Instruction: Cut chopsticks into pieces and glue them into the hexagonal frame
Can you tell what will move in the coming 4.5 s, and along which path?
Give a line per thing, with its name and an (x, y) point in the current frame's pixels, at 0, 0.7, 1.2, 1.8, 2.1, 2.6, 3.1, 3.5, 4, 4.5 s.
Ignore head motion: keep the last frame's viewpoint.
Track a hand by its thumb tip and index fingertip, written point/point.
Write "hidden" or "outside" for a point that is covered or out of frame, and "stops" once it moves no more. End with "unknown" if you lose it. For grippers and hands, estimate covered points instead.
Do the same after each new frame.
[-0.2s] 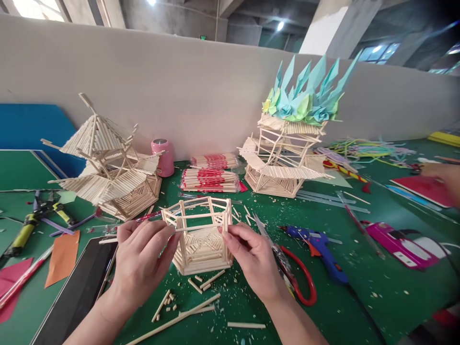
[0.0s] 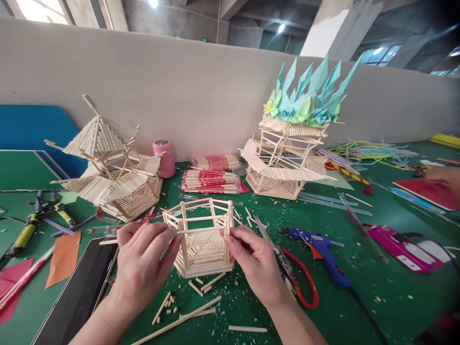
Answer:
long wooden chopstick: (167, 235) (166, 237) (167, 238) (167, 238) (166, 238) (166, 238) (166, 238) (164, 268) (218, 344) (232, 322)
left hand: (175, 233)/(176, 237) (174, 234)/(177, 241) (175, 236)/(177, 242) (175, 236)/(177, 242) (175, 237)/(176, 242) (173, 238)/(176, 243) (173, 239)/(175, 244) (164, 271)/(166, 275) (209, 342)/outside (232, 320)/(226, 341)
right hand: (226, 236)/(217, 241) (226, 240)/(221, 250) (227, 238)/(219, 245) (227, 240)/(218, 243) (225, 239)/(217, 244) (226, 241)/(218, 244) (226, 242)/(217, 244) (226, 252)/(219, 259) (283, 272)/(277, 259) (289, 281)/(290, 263)

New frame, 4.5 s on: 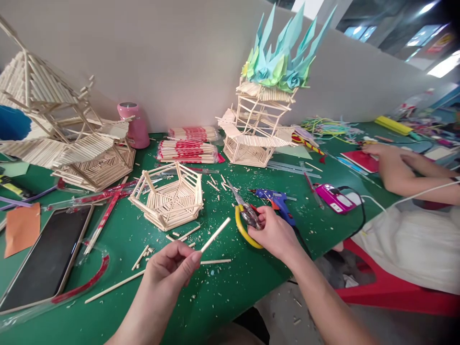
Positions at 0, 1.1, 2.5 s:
long wooden chopstick: (201, 252) (201, 240) (200, 240)
scissors with red and yellow handles: (247, 212) (236, 261) (234, 261)
left hand: (200, 249)/(196, 266) (207, 240)/(200, 246) (204, 242)/(199, 247)
right hand: (251, 226)/(254, 214) (239, 295)/(236, 249) (238, 296)/(234, 249)

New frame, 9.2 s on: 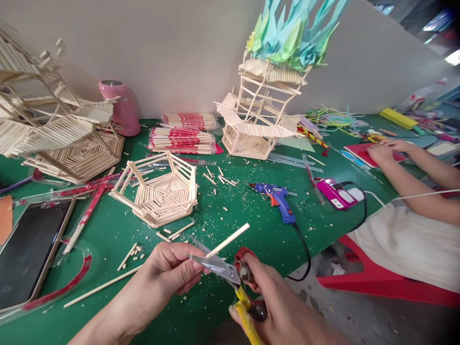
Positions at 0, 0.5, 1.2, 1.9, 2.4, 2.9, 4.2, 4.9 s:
long wooden chopstick: (203, 259) (132, 256) (121, 291) (63, 268) (64, 267) (77, 258) stops
short chopstick piece: hidden hidden (189, 245) (187, 238) (185, 242) (192, 265) (167, 225) (172, 215)
scissors with red and yellow handles: (240, 282) (260, 261) (251, 219) stops
left hand: (208, 261)/(214, 275) (153, 262)/(161, 287) (184, 259)/(190, 265) (124, 235)/(129, 235) (131, 243)/(135, 232) (167, 277)/(171, 262) (154, 229)/(148, 216) (161, 222)/(160, 212)
right hand: (241, 311)/(236, 280) (254, 283)/(253, 252) (199, 255)/(191, 247) (194, 241)/(185, 237) (193, 247)/(183, 240) (193, 266)/(192, 268) (171, 217)/(174, 233) (174, 206)/(173, 225)

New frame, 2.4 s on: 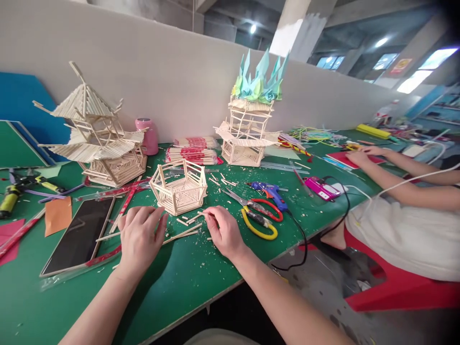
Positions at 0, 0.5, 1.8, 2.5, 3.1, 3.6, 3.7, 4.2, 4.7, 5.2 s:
long wooden chopstick: (116, 234) (126, 229) stops
short chopstick piece: (202, 214) (209, 218) (188, 201) (191, 195) stops
left hand: (164, 214)/(164, 211) (193, 226)/(193, 225) (180, 203)/(172, 201) (185, 200)/(181, 198) (180, 201)/(180, 197) (181, 199)/(181, 197) (180, 199)/(180, 198) (183, 197)/(180, 201) stops
right hand: (208, 215)/(200, 214) (210, 217)/(209, 222) (192, 192)/(194, 205) (193, 187)/(193, 201) stops

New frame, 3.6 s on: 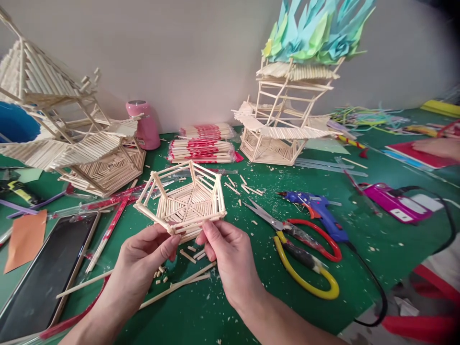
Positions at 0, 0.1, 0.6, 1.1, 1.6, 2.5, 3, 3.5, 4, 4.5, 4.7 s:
short chopstick piece: (198, 224) (198, 224) (198, 223) (198, 223) (198, 223) (196, 224) (201, 234) (226, 285) (255, 251) (240, 261) (233, 277)
scissors with red and yellow handles: (287, 235) (287, 235) (287, 235) (287, 235) (287, 235) (287, 235) (287, 235) (287, 235) (286, 234) (307, 255) (303, 261)
left hand: (182, 235)/(183, 227) (182, 235)/(182, 228) (185, 234)/(183, 231) (184, 234)/(182, 231) (183, 234)/(183, 232) (183, 235)/(183, 232) (178, 249)/(171, 232) unknown
right hand: (204, 219)/(200, 242) (204, 219)/(200, 242) (204, 218)/(202, 241) (203, 218)/(199, 243) (201, 219)/(197, 244) (200, 220)/(198, 246) (207, 226)/(205, 255) (236, 304)/(237, 316) (318, 269)/(301, 234) (317, 273)/(301, 245) (300, 286)/(289, 255)

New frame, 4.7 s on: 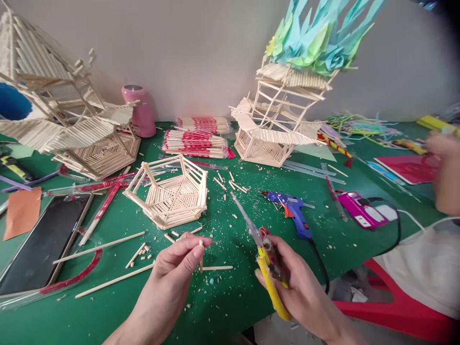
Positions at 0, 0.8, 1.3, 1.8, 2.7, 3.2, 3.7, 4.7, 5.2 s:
short chopstick piece: (201, 257) (219, 268) (200, 252) (188, 250) (187, 248) (187, 247) (188, 251) (205, 268) (204, 257)
scissors with red and yellow handles: (264, 249) (258, 241) (250, 266) (242, 272) (240, 274) (239, 274) (242, 285) (247, 288) (245, 283)
left hand: (203, 244)/(205, 243) (215, 267)/(219, 268) (200, 253)/(210, 255) (194, 252)/(202, 245) (196, 253)/(207, 259) (195, 255)/(204, 263) (194, 262)/(203, 269) (207, 271)/(222, 279) (208, 264)/(221, 261)
right hand: (257, 268)/(255, 244) (226, 261)/(238, 246) (243, 293)/(245, 261) (243, 296)/(243, 261) (241, 303)/(241, 263) (242, 304)/(241, 267) (253, 308)/(245, 286) (251, 313)/(246, 281) (249, 307)/(248, 287)

